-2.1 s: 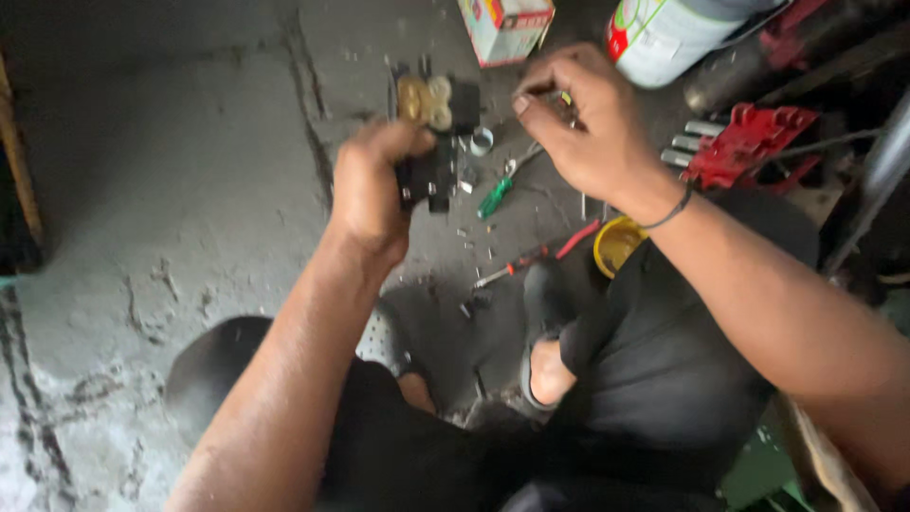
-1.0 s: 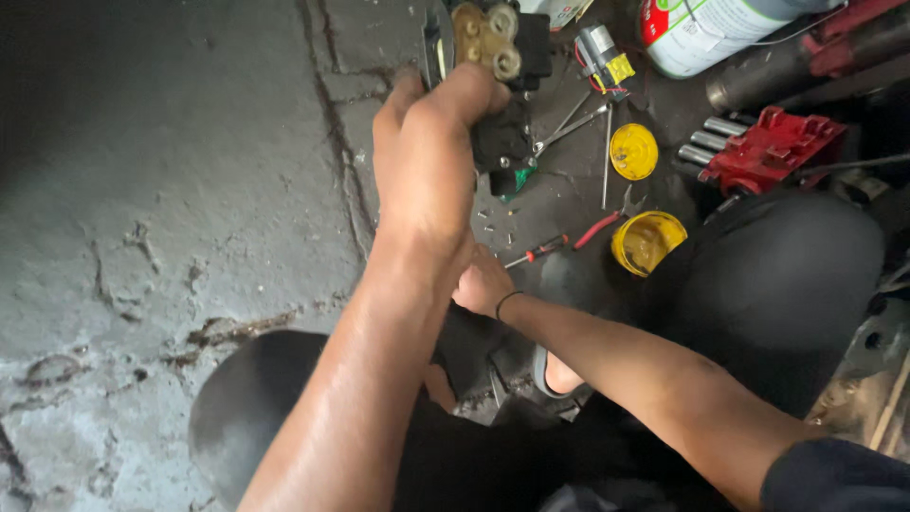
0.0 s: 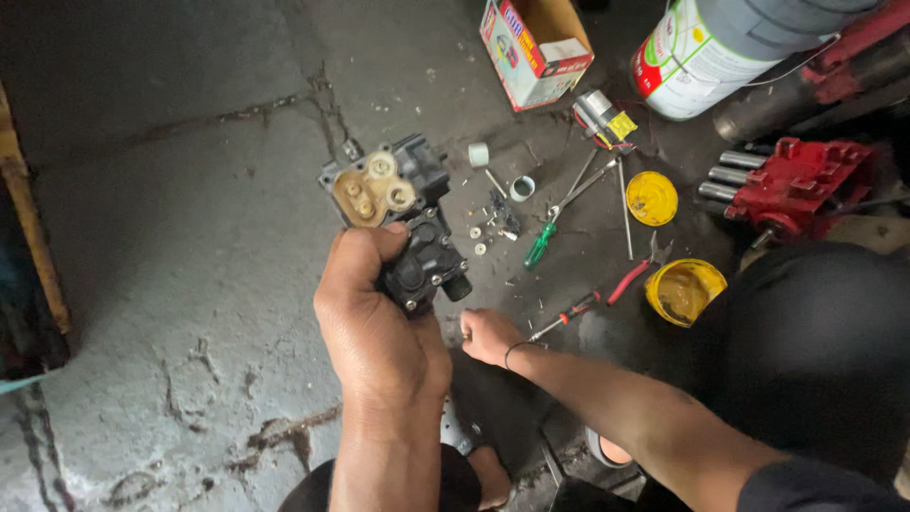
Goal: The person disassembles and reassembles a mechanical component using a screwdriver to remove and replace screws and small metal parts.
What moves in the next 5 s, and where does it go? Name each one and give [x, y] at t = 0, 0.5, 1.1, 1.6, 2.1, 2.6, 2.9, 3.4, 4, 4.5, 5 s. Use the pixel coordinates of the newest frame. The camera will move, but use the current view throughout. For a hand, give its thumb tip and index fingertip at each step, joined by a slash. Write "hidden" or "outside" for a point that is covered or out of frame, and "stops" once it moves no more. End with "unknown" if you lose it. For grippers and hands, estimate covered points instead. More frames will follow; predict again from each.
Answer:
black valve body with tan chamber: [401, 220] [512, 208] [569, 261] [498, 216] [436, 301] [487, 313] [513, 303] [518, 296] [523, 290] [522, 293] [515, 293]
small brass valve insert: hidden hidden hidden hidden hidden [597, 197] [593, 227] [582, 242] [566, 236] [555, 244] [543, 250]
left hand: [382, 234]/[388, 235] [484, 215]/[485, 210] [558, 268]/[550, 263] [483, 216]/[495, 216] [425, 307]/[428, 291] [486, 323]/[477, 293] [515, 315]/[505, 290] [524, 312]/[515, 288] [544, 309]/[515, 298] [542, 309]/[515, 295] [536, 306]/[510, 292]
right hand: [465, 337]/[466, 327] [550, 222]/[541, 228] [727, 164]/[711, 152] [743, 21]/[736, 38] [704, 72]/[701, 58] [614, 201]/[592, 188] [602, 241]/[593, 221] [603, 245]/[586, 230] [585, 245]/[569, 222] [568, 247]/[556, 228] [555, 259]/[559, 238]

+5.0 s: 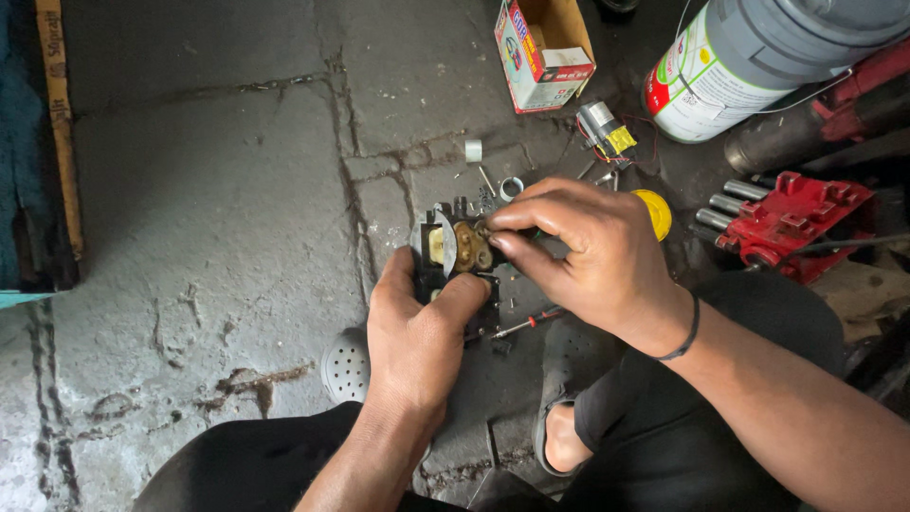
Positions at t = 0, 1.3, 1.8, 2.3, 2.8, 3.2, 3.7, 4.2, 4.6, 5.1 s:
black valve body with tan chamber: [458, 267] [453, 271] [469, 289] [478, 288] [439, 274] [424, 267] [420, 244] [419, 253] [441, 266] [432, 262]
left hand: [473, 281]/[457, 266] [479, 294]/[451, 269] [490, 313]/[474, 293] [475, 302]/[480, 278] [399, 268]/[445, 250] [379, 270]/[414, 244] [383, 255]/[403, 231] [387, 270]/[411, 230] [403, 278]/[428, 237] [409, 272]/[422, 239]
right hand: [496, 241]/[500, 221] [500, 248]/[511, 218] [524, 281]/[524, 255] [525, 239]/[506, 235] [529, 213]/[513, 198] [516, 201]/[520, 203] [512, 280]/[508, 280] [512, 272]/[514, 273] [484, 173]/[474, 166] [522, 238]/[503, 224]

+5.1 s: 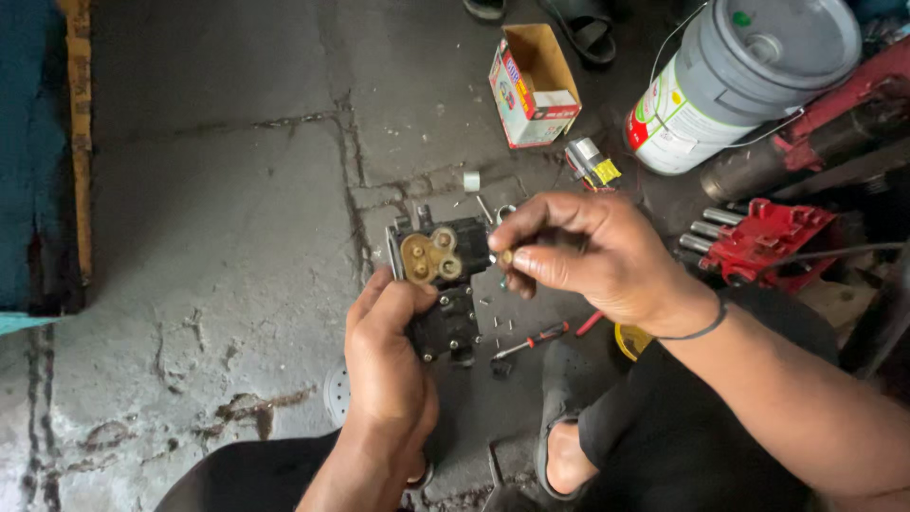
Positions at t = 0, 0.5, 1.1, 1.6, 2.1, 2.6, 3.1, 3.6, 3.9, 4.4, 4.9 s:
black valve body with tan chamber: [441, 284] [454, 284] [447, 278] [446, 279] [446, 280] [448, 281] [455, 287] stops
small brass valve insert: [505, 259] [504, 268] [485, 262] [483, 264] [483, 264] [482, 268] hidden hidden hidden hidden hidden
left hand: [421, 293]/[431, 265] [439, 289]/[445, 267] [472, 289]/[457, 273] [471, 289]/[451, 268] [473, 290]/[451, 264] [472, 292]/[454, 266] [467, 296]/[456, 266] [458, 293]/[459, 273] [444, 290]/[451, 278] [453, 292]/[458, 279] [458, 293]/[457, 279]
right hand: [521, 259]/[504, 248] [521, 268]/[503, 257] [491, 270]/[493, 239] [488, 273]/[490, 239] [487, 273]/[490, 238] [489, 276]/[486, 236] [489, 279]/[499, 234] [496, 278]/[493, 243] [502, 256]/[491, 237] [484, 282]/[493, 250] [487, 279]/[494, 245]

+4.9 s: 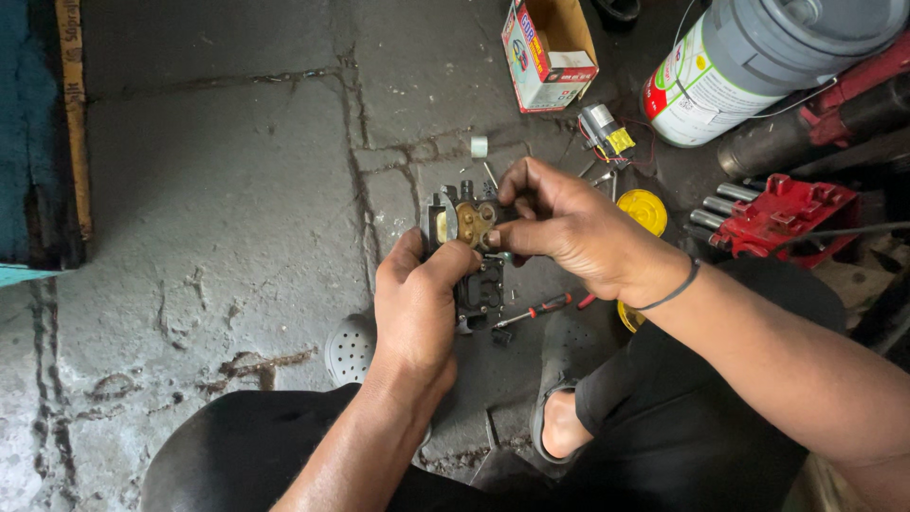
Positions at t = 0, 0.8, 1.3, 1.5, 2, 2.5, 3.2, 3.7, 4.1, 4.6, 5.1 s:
left hand: [465, 254]/[465, 240] [453, 249]/[460, 237] [462, 253]/[467, 241] [466, 258]/[468, 243] [450, 251]/[458, 239] [457, 255]/[462, 243] [461, 259]/[468, 242] [456, 258]/[464, 243] [457, 260]/[462, 245] [455, 258]/[462, 241] [440, 253]/[452, 246]
right hand: [496, 242]/[505, 207] [515, 224]/[502, 201] [492, 248]/[501, 209] [492, 247]/[502, 214] [498, 236]/[493, 210] [488, 247]/[494, 212] [496, 218]/[501, 219] [496, 243]/[499, 214] [490, 249]/[502, 216] [510, 231]/[503, 214] [523, 210]/[508, 201]

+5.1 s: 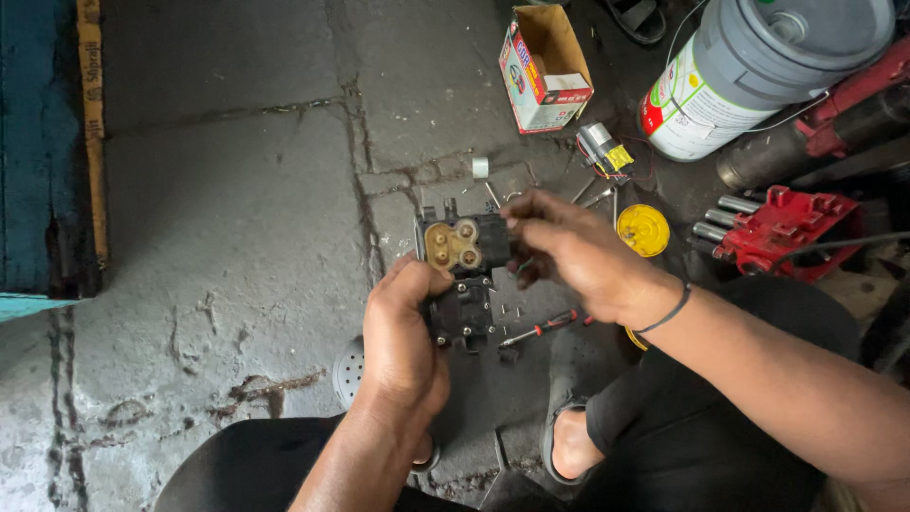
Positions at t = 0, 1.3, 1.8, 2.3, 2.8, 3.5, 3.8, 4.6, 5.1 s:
left hand: [439, 274]/[450, 267] [446, 280]/[453, 256] [460, 283]/[467, 260] [459, 277]/[463, 259] stops
right hand: [519, 229]/[504, 221] [530, 238]/[497, 225] [503, 245]/[489, 221] [504, 254]/[487, 220] [494, 262]/[482, 217] [490, 240]/[487, 228] [504, 228]/[485, 226] [484, 270]/[480, 227] [488, 235]/[484, 226]

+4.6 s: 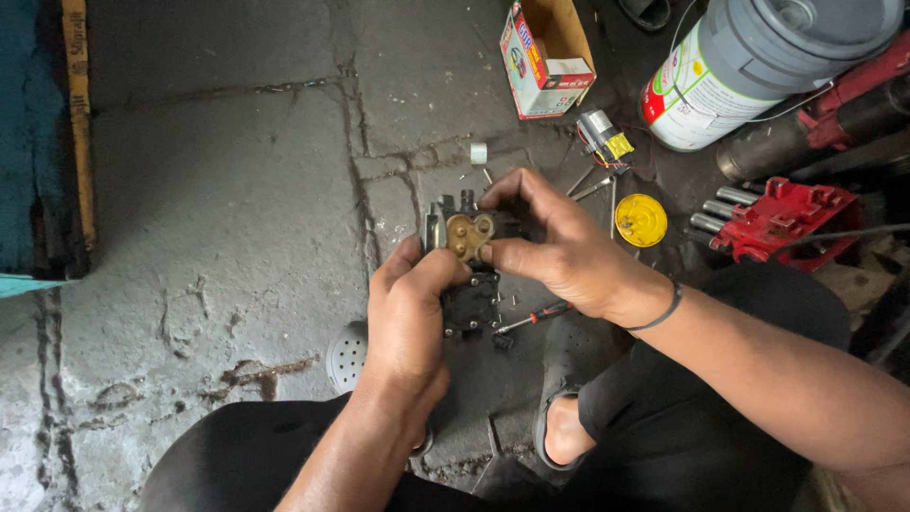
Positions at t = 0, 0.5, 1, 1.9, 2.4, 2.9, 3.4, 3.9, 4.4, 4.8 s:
black valve body with tan chamber: [466, 265] [470, 265] [463, 261] [443, 251] [430, 248] [460, 259] [456, 256] [466, 257] [461, 269] [462, 272]
black plastic valve cover: hidden hidden hidden [504, 224] [514, 204] [534, 208] [518, 228] [533, 188] [483, 221] [478, 227]
left hand: [455, 265]/[461, 249] [455, 263]/[463, 247] [445, 260]/[455, 236] [412, 249]/[429, 229] [404, 252]/[416, 235] [428, 250]/[447, 237] [424, 245]/[449, 242] [428, 241]/[453, 238] [402, 226]/[454, 220] [408, 227]/[452, 225]
right hand: [487, 257]/[483, 212] [493, 221]/[487, 212] [523, 214]/[488, 196] [521, 216]/[512, 204] [548, 205]/[532, 172] [559, 214]/[515, 177] [524, 245]/[478, 198] [528, 227]/[535, 134] [490, 263]/[488, 184] [482, 271]/[480, 200]

